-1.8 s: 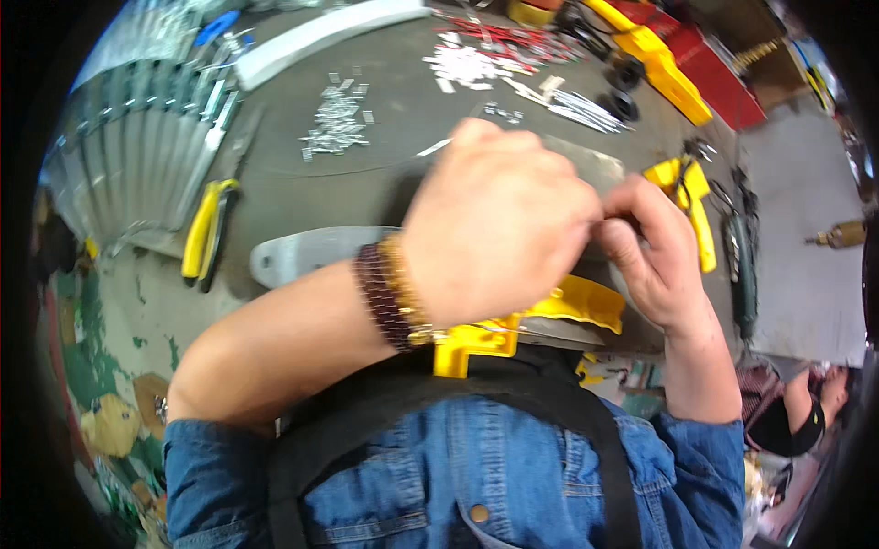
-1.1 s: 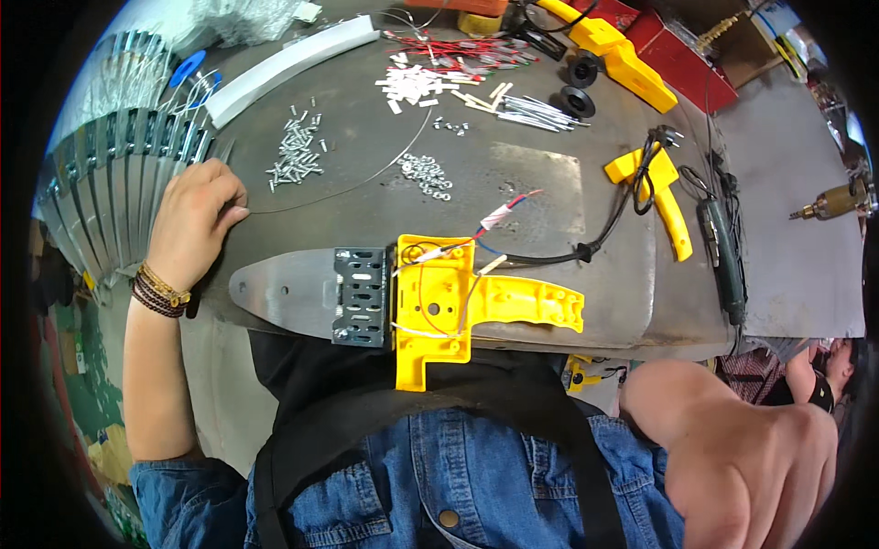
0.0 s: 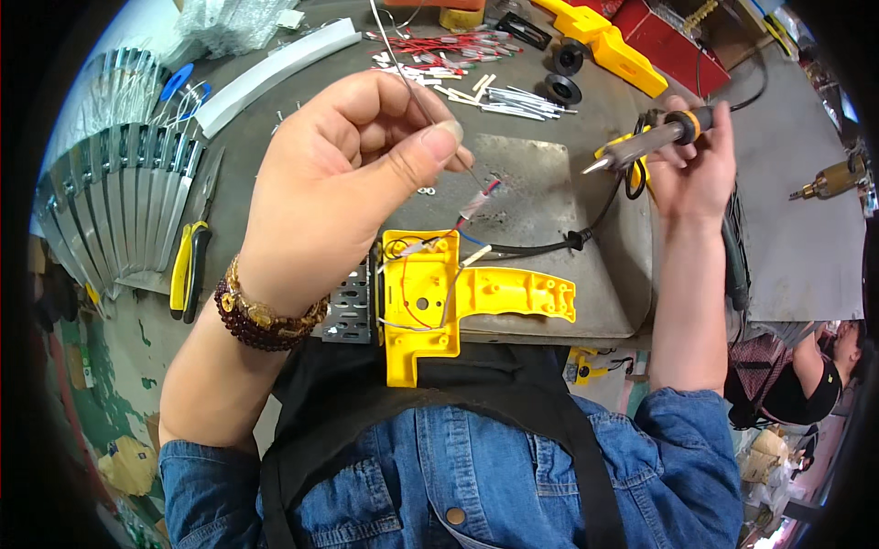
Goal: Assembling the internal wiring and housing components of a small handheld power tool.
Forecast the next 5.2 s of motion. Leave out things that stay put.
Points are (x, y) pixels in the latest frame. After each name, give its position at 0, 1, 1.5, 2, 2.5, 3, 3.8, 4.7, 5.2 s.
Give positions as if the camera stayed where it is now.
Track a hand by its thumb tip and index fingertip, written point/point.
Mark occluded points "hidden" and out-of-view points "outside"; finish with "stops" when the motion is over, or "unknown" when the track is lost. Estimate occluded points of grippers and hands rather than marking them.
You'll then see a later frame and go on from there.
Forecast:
thin solder wire: (408, 84) (430, 85) (430, 92) (375, 148) (385, 147) (387, 144) (343, 203) (400, 213) (404, 211)
black and yellow soldering iron: (673, 130) (629, 132) (629, 132) (602, 173) (594, 173) (593, 172) (631, 201) (593, 246) (617, 242)
left hand: (449, 134)/(447, 123) (464, 117)/(460, 98) (463, 124)/(463, 110) (410, 205)/(399, 194) (405, 200)/(394, 195) (408, 196)/(398, 191) (391, 293)/(382, 282) (403, 320)/(398, 310) (409, 319)/(401, 310)
right hand: (723, 105)/(694, 103) (709, 113)/(675, 108) (712, 117)/(676, 110) (718, 132)/(666, 120) (734, 150)/(676, 115) (742, 163)/(686, 112) (755, 165)/(699, 112) (766, 226)/(701, 145) (774, 226)/(713, 144)

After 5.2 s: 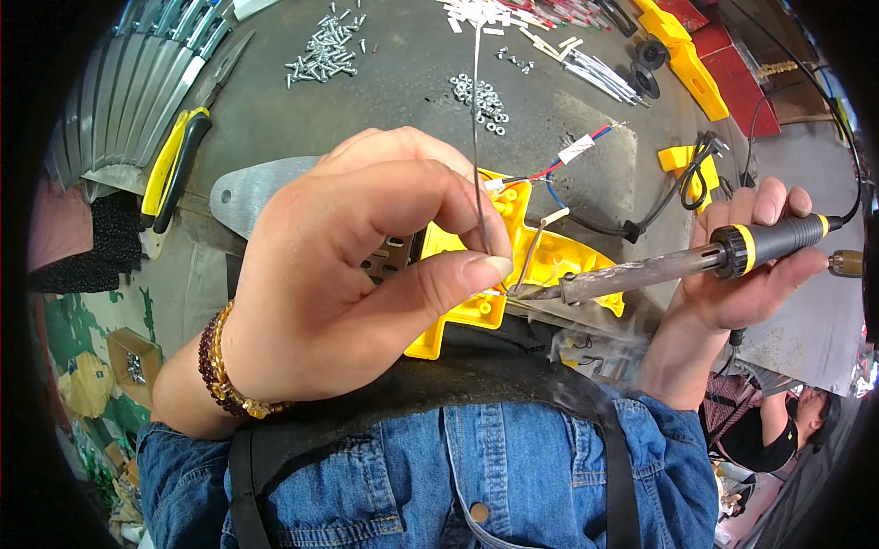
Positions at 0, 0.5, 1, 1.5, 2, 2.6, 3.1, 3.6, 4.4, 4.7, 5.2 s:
thin solder wire: (475, 141) (362, 11) (395, 11) stops
black and yellow soldering iron: (720, 253) (791, 150) outside outside outside outside outside outside outside outside hidden
yellow tool housing with metal plate: (453, 244) (453, 244) (453, 244) (462, 247) (459, 226) (457, 232) (452, 230) (456, 231) (474, 229) (478, 228) (493, 223)
brown wire with cream sleeve: (555, 215) (555, 215) (555, 215) (555, 215) (555, 215) (555, 215) (555, 215) (555, 215) (559, 200) stops
left hand: (470, 276)/(469, 262) (298, 36)/(321, 15) (347, 206)/(368, 180) (374, 284)/(453, 165) (384, 265)/(453, 135) (388, 267)/(451, 146) (393, 269)/(456, 146) (390, 266)/(449, 149) (395, 272)/(449, 144) (397, 268)/(452, 141) (456, 263)/(482, 231)
right hand: (823, 287)/(800, 195) (839, 229)/(823, 166) outside (533, 362)/(540, 312) (466, 365)/(468, 292) (469, 365)/(485, 294) (452, 357)/(472, 276) (452, 361)/(482, 275) (507, 264)/(514, 252) (510, 244)/(507, 231) (603, 229)/(617, 193)

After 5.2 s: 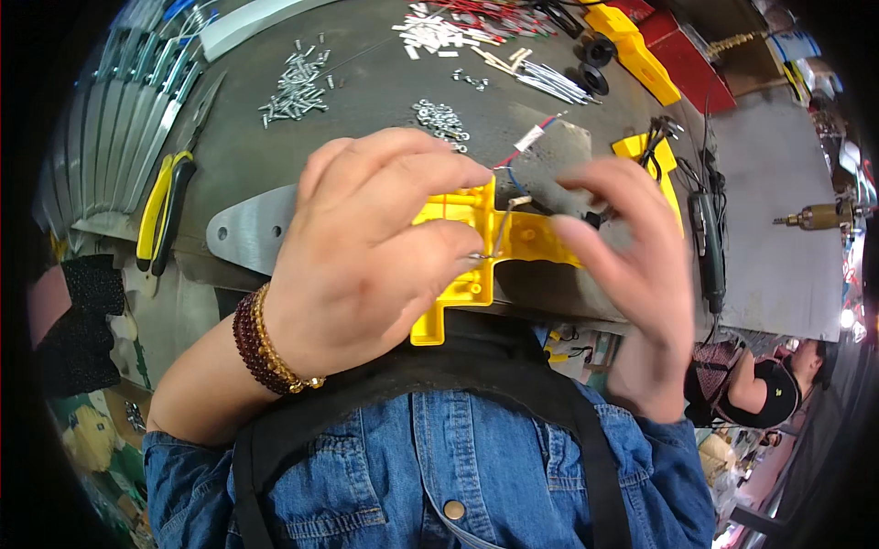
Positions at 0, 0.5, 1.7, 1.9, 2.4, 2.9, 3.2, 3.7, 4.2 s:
yellow tool housing with metal plate: (464, 233) (462, 247) (463, 252) (463, 250) (465, 246) (463, 245) (464, 242) (465, 243) (452, 242)
brown wire with cream sleeve: (519, 202) (495, 218) (477, 236) (488, 224) (481, 238) (482, 230) (483, 233) (487, 232) (465, 216)
left hand: (436, 273)/(455, 242) (428, 249)/(426, 241) (433, 253)/(431, 243) (429, 252)/(424, 242) (431, 256)/(425, 246) (428, 253)/(424, 243) (430, 253)/(425, 243) (434, 257)/(431, 244) (404, 211)/(418, 176)
right hand: (565, 225)/(573, 191) (517, 226)/(523, 218) (494, 241)/(505, 223) (486, 235)/(501, 219) (498, 246)/(509, 229) (490, 239)/(502, 231) (500, 236)/(510, 223) (511, 236)/(513, 221) (480, 227)/(496, 224)

